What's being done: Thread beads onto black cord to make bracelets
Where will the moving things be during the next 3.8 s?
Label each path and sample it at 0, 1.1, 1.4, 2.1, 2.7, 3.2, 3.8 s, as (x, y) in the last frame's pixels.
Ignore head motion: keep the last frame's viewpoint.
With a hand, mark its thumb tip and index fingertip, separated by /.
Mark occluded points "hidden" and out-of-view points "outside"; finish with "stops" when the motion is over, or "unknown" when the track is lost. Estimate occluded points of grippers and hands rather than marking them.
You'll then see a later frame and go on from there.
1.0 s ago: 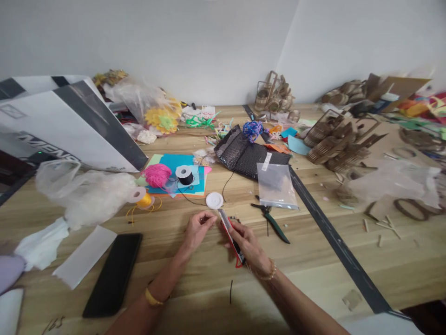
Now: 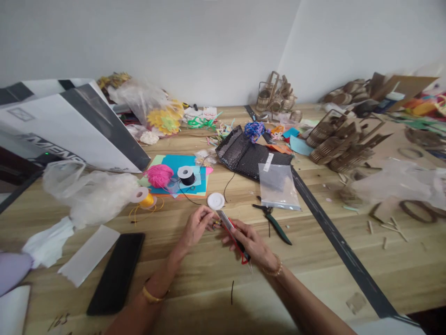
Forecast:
red utility knife: (233, 234) (226, 227) (225, 227) (228, 224) stops
right hand: (230, 227)/(221, 224) (233, 235)/(225, 223) (233, 235)/(225, 221) (239, 236)/(228, 220) (238, 235)/(229, 219) (236, 232)/(229, 219) (237, 231)/(230, 218)

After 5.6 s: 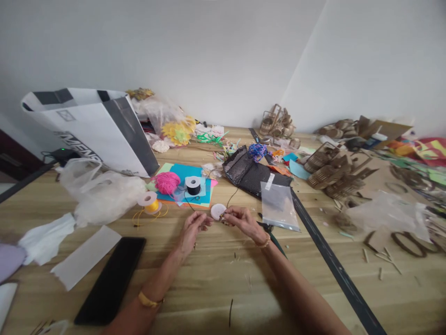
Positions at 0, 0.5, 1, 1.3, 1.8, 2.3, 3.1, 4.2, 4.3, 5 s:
dark beaded bracelet: (226, 219) (235, 212) (234, 214) (235, 212) (238, 211) stops
left hand: (208, 215)/(208, 219) (222, 242)/(218, 242) (219, 234)/(213, 235) (217, 233)/(212, 235) (217, 230)/(213, 233) (221, 246)/(218, 246) (212, 222)/(209, 222) (218, 219)/(222, 216) (219, 219)/(221, 218) (214, 219)/(218, 217)
right hand: (224, 216)/(224, 221) (237, 201)/(234, 209) (242, 221)/(236, 220) (242, 218)/(239, 218) (241, 221)/(235, 217) (225, 231)/(223, 237) (221, 251)/(217, 252) (228, 219)/(226, 220) stops

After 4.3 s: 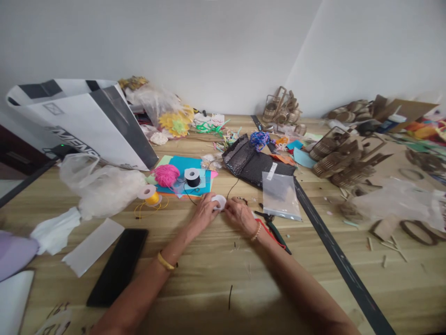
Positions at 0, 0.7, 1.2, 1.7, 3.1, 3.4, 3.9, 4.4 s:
left hand: (218, 210)/(220, 209) (214, 211)/(218, 208) (216, 209)/(217, 208) (216, 208)/(217, 207) (214, 208)/(214, 207) (214, 210)/(215, 207) (197, 202)/(203, 200) (192, 240)/(197, 225)
right hand: (227, 210)/(225, 211) (225, 212)/(225, 211) (222, 211)/(221, 210) (221, 210)/(221, 211) (248, 250)/(252, 257) (243, 273)/(244, 281) (214, 257)/(208, 230) (210, 266)/(200, 236)

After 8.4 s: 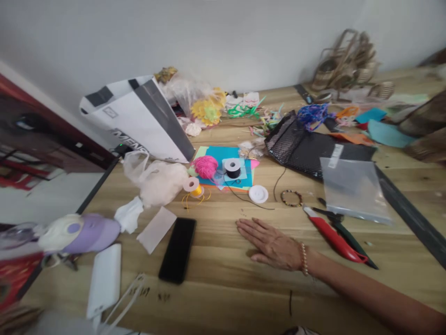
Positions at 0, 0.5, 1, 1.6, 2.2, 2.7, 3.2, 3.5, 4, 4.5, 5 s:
clear plastic bead jar: hidden hidden hidden (222, 235) (227, 217) (229, 211) (229, 210) (229, 211) (229, 210) (229, 210) (224, 212)
small multicolored beads: hidden hidden hidden (220, 243) (233, 226) (242, 216) (247, 217) (248, 218) (249, 219) stops
right hand: (252, 259)/(239, 231) (252, 256)/(239, 234) (253, 257)/(239, 233) (266, 263)/(255, 228) (248, 194)/(228, 197) (248, 199)/(229, 196) (249, 200)/(229, 194) (248, 200)/(230, 193) (247, 201)/(230, 195) (253, 227)/(247, 200) (252, 259)/(251, 218)

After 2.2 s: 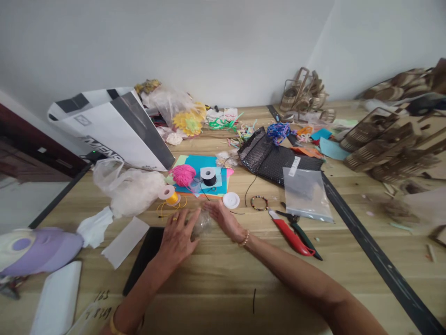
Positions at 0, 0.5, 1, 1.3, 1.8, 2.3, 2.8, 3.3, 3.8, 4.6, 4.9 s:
clear plastic bead jar: (199, 223) (201, 217) (201, 216) (200, 217) (200, 216) (200, 216) (195, 218) (193, 218) (189, 215) stops
small multicolored beads: (197, 229) (207, 219) (210, 220) stops
left hand: (194, 232)/(199, 210) (195, 229)/(205, 207) (191, 224)/(207, 207) (192, 220)/(208, 205) (194, 217)/(210, 206) (194, 218)/(210, 208) (187, 220)/(204, 208) (187, 220)/(203, 209) (191, 217)/(207, 206) (199, 218)/(211, 207) (198, 215)/(207, 208)
right hand: (218, 201)/(202, 204) (217, 205)/(203, 203) (217, 206)/(202, 201) (216, 206)/(202, 200) (216, 206)/(203, 201) (218, 230)/(216, 206) (220, 262)/(220, 223) (202, 253)/(205, 210) (201, 244)/(203, 209) (200, 240)/(203, 210) (200, 240)/(203, 209)

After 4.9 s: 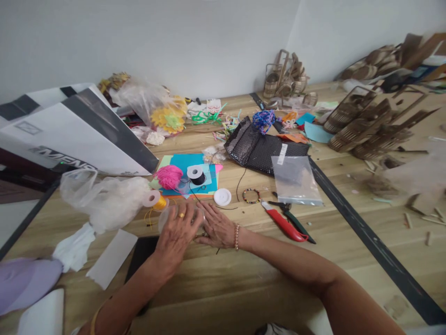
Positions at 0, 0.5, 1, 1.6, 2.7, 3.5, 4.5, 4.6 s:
clear plastic bead jar: (175, 220) (174, 220) (172, 222) (170, 222) (172, 222) (164, 227) (169, 220) (168, 220)
left hand: (187, 220)/(197, 210) (185, 221)/(198, 211) (182, 224)/(196, 214) (180, 223)/(194, 215) (187, 224)/(197, 212) (163, 233)/(161, 211) (184, 223)/(196, 212) (181, 224)/(195, 212)

